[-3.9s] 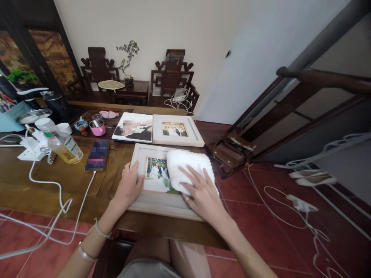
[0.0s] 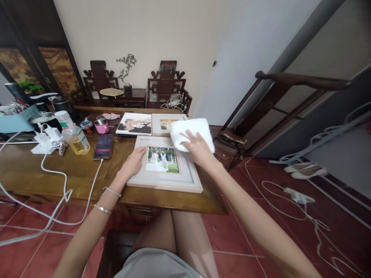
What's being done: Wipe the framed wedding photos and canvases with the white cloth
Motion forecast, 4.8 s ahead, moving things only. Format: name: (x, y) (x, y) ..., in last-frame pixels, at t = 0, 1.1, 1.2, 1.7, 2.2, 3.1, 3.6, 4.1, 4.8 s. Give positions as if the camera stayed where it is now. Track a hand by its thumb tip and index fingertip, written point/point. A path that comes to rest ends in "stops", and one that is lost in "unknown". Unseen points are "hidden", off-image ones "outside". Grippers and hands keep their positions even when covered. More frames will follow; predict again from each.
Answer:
white cloth: (191, 135) (190, 173) (190, 180) (171, 138) (182, 139) (190, 144) (172, 176) (204, 178) (196, 173)
right hand: (192, 152)/(180, 148) (189, 184)/(172, 180) (192, 199)/(171, 193) (167, 150)/(157, 145) (180, 147)/(171, 148) (187, 155)/(177, 150) (172, 195)/(157, 187) (210, 200)/(190, 194) (202, 191)/(182, 186)

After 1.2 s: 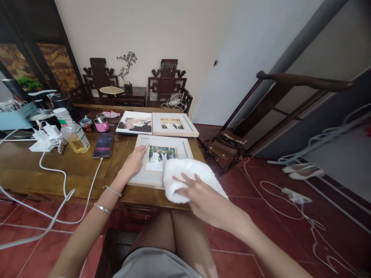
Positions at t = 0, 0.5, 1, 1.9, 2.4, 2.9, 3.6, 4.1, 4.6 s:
white cloth: (191, 180) (171, 137) (183, 138) (191, 143) (173, 175) (205, 178) (197, 172) (184, 147) (190, 180)
right hand: (193, 198)/(171, 193) (168, 149)/(157, 144) (181, 146)/(172, 148) (188, 154)/(178, 149) (173, 195)/(158, 186) (211, 200)/(191, 193) (203, 191)/(183, 186) (179, 157)/(170, 149) (205, 197)/(178, 190)

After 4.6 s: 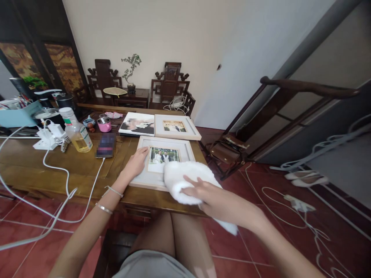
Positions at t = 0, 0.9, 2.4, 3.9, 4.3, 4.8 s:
white cloth: (192, 183) (184, 183) (171, 155) (203, 172) (151, 137) (190, 144)
right hand: (207, 200)/(180, 193) (198, 203)/(170, 195) (174, 169)/(156, 166) (208, 188)/(186, 180) (159, 145)/(146, 142) (190, 151)/(179, 152)

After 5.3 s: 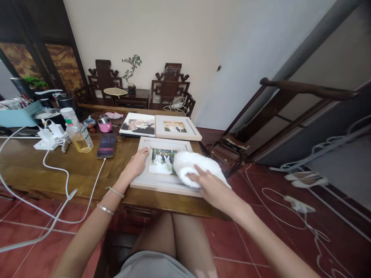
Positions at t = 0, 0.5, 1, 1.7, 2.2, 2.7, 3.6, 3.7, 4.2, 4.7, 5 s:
white cloth: (197, 169) (195, 165) (187, 162) (188, 193) (180, 134) (182, 182) (191, 180) (201, 182) (172, 181) (187, 180) (182, 181)
right hand: (209, 186)/(185, 175) (200, 180)/(180, 172) (189, 176)/(172, 165) (196, 220)/(167, 206) (183, 149)/(167, 143) (188, 206)/(164, 195) (197, 200)/(172, 194) (209, 205)/(182, 196) (170, 203)/(152, 192) (186, 205)/(166, 193) (186, 209)/(166, 199)

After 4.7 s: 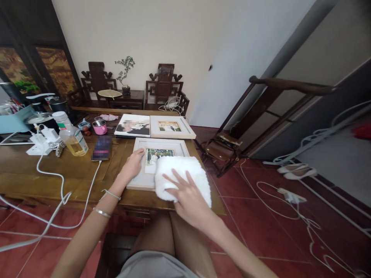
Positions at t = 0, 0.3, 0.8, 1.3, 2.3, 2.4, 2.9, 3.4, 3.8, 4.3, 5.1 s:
white cloth: (182, 178) (177, 180) (190, 139) (190, 177) (181, 179) (181, 169) (177, 163) (171, 149) (155, 166) (167, 176) (172, 162)
left hand: (137, 161)/(146, 152) (137, 161)/(146, 152) (137, 160)/(147, 152) (137, 161)/(147, 152) (137, 160)/(147, 151) (137, 160)/(147, 152) (137, 160)/(147, 151) (145, 154)/(147, 149) (135, 145)/(140, 141) (137, 155)/(144, 150) (137, 162)/(147, 153)
right hand: (182, 203)/(163, 193) (182, 207)/(162, 198) (195, 157)/(181, 150) (199, 197)/(177, 185) (187, 200)/(165, 188) (183, 187)/(165, 176) (180, 178)/(161, 174) (167, 163)/(154, 156) (154, 181)/(137, 177) (165, 196)/(149, 187) (178, 174)/(159, 160)

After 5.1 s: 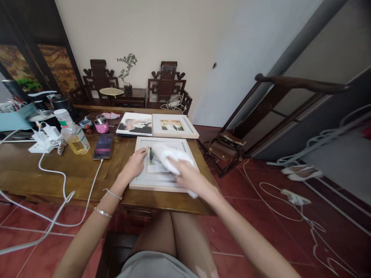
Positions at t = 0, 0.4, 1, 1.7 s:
white cloth: (174, 161) (149, 139) (193, 159) (190, 149)
right hand: (181, 174)/(161, 160) (155, 148)/(141, 147) (199, 168)/(179, 164) (197, 163)/(179, 155)

